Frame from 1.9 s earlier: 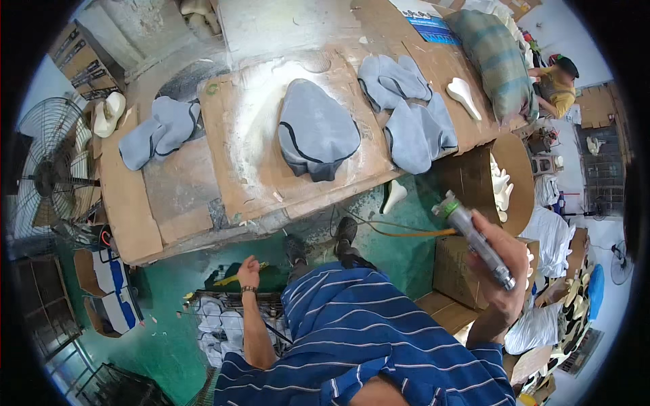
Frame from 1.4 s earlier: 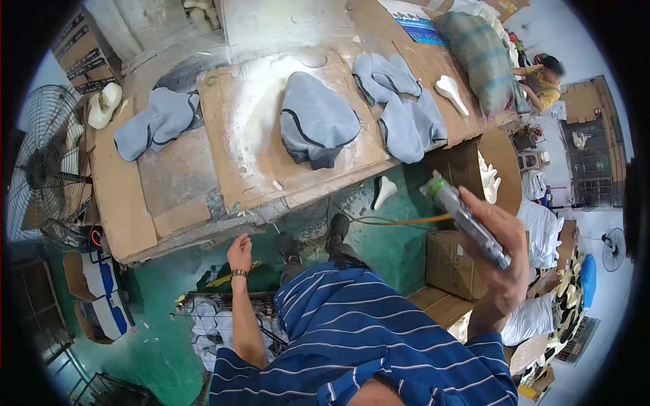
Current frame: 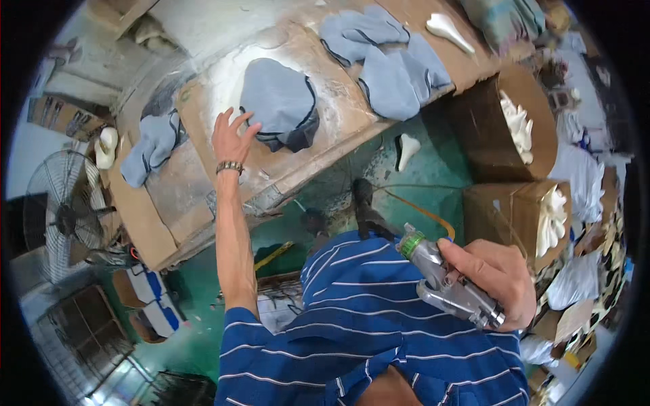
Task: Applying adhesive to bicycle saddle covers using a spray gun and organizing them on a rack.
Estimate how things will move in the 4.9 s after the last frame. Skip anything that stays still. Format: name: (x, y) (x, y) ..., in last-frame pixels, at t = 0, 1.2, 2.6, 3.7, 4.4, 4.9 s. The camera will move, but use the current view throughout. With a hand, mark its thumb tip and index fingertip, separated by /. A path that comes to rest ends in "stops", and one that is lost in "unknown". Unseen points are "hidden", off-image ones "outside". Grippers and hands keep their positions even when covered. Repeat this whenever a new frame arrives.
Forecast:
silver spray gun with green collar: (449, 282) (462, 139) (510, 163) (332, 175) (367, 154) (463, 186)
grey saddle cover with black trim: (277, 97) (277, 97) (276, 94) (105, 159) (131, 180) (131, 180)
left hand: (259, 124)/(249, 113) (226, 145)/(215, 144) (263, 124)/(254, 114) (79, 170)/(76, 169) (186, 225)/(174, 222) (252, 248)/(238, 242)
right hand: (448, 299)/(446, 240) (471, 166)/(443, 94) (508, 178)/(498, 124) (348, 202)/(315, 144) (370, 191)/(353, 121) (476, 213)/(451, 141)

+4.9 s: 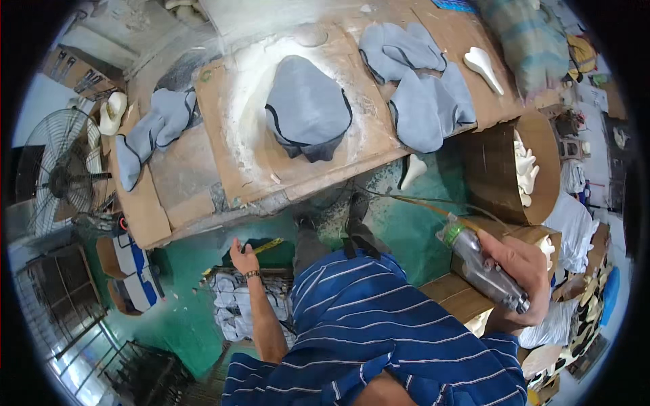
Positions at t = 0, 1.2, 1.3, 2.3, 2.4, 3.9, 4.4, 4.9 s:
silver spray gun with green collar: (483, 267) (363, 376) (377, 374) (505, 261) (507, 255) (497, 275) (527, 244) (510, 257)
left hand: (248, 245)/(234, 237) (242, 208)/(233, 199) (244, 196)/(236, 185) (271, 127)/(264, 114) (271, 127)/(264, 114) (245, 169)/(237, 160) (285, 129)/(282, 118) (290, 94)/(287, 89)
right hand: (487, 291)/(485, 224) (369, 375)/(359, 349) (382, 374)/(378, 348) (495, 274)/(510, 227) (497, 268)/(511, 223) (488, 280)/(491, 231) (528, 264)/(529, 212) (511, 275)/(512, 225)

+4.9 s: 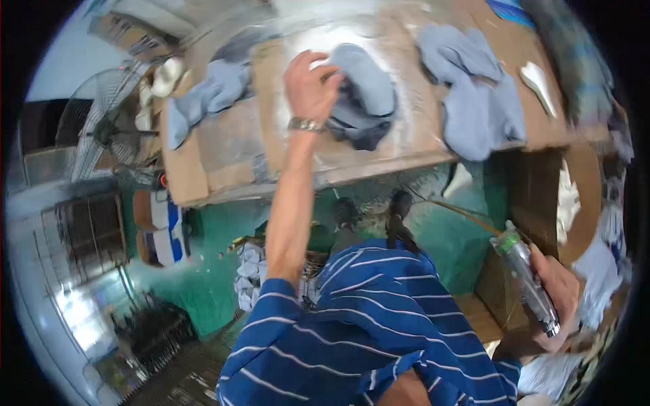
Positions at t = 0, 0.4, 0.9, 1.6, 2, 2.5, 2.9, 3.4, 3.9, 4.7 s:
silver spray gun with green collar: (527, 281) (482, 267) (444, 254) (484, 239) (475, 274) (394, 292) (362, 369) (466, 341) (523, 296) (543, 248)
grey saddle cover with black trim: (364, 79) (228, 60) (188, 140) (212, 154) stops
left hand: (338, 78)/(336, 72) (191, 84)/(183, 80) (163, 145)/(158, 140) (227, 202)/(214, 196) (283, 221)/(273, 213) (273, 195)/(264, 185) (289, 128)/(284, 115) (329, 103)/(323, 95) (317, 109)/(315, 96) (293, 189)/(281, 176)
right hand: (524, 301)/(537, 247) (478, 291)/(488, 228) (440, 280)/(445, 216) (476, 279)/(493, 197) (473, 304)/(482, 224) (376, 316)/(414, 234) (368, 369)/(369, 340) (458, 351)/(485, 309) (515, 311)/(538, 260) (533, 272)/(548, 210)

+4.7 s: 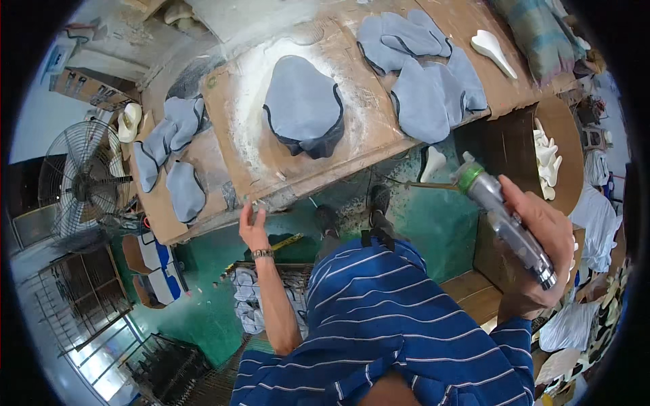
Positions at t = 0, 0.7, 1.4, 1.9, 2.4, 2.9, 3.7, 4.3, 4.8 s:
silver spray gun with green collar: (508, 223) (517, 250) (522, 252) (503, 258) (460, 270) (464, 247) (337, 289) (326, 383) (435, 333)
grey saddle cover with black trim: (303, 99) (303, 99) (303, 99) (299, 96) (206, 163) (212, 170) stops
left hand: (262, 209)/(249, 199) (263, 187)/(251, 177) (279, 133)/(268, 116) (255, 97)/(250, 94) (194, 187)/(188, 178) (197, 209)/(187, 204) (236, 222)/(229, 214) (240, 165)/(233, 155) (281, 121)/(273, 110)
right hand: (499, 253)/(507, 180) (503, 279)/(520, 206) (506, 276)/(518, 224) (502, 287)/(506, 221) (456, 297)/(465, 232) (452, 286)/(471, 205) (334, 313)/(336, 235) (338, 379)/(314, 356) (431, 344)/(441, 302)

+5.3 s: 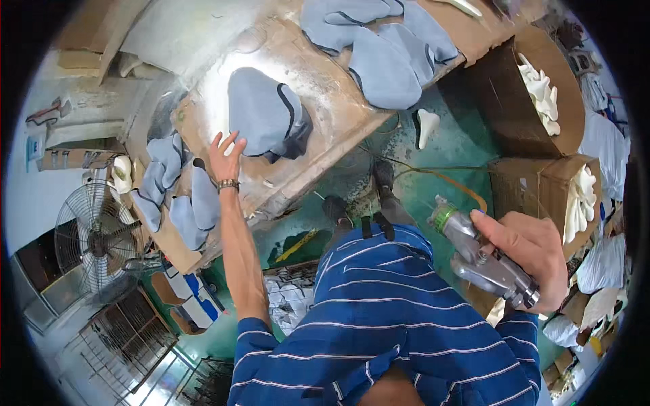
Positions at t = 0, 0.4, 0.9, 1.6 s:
silver spray gun with green collar: (482, 258) (473, 175) (401, 203) (460, 203)
left hand: (245, 142)/(235, 133) (243, 138)/(235, 129) (222, 199)/(219, 194) (226, 188)/(222, 182)
right hand: (480, 271)/(478, 209) (473, 215)/(457, 125) (418, 234)/(367, 140) (454, 263)/(453, 137)

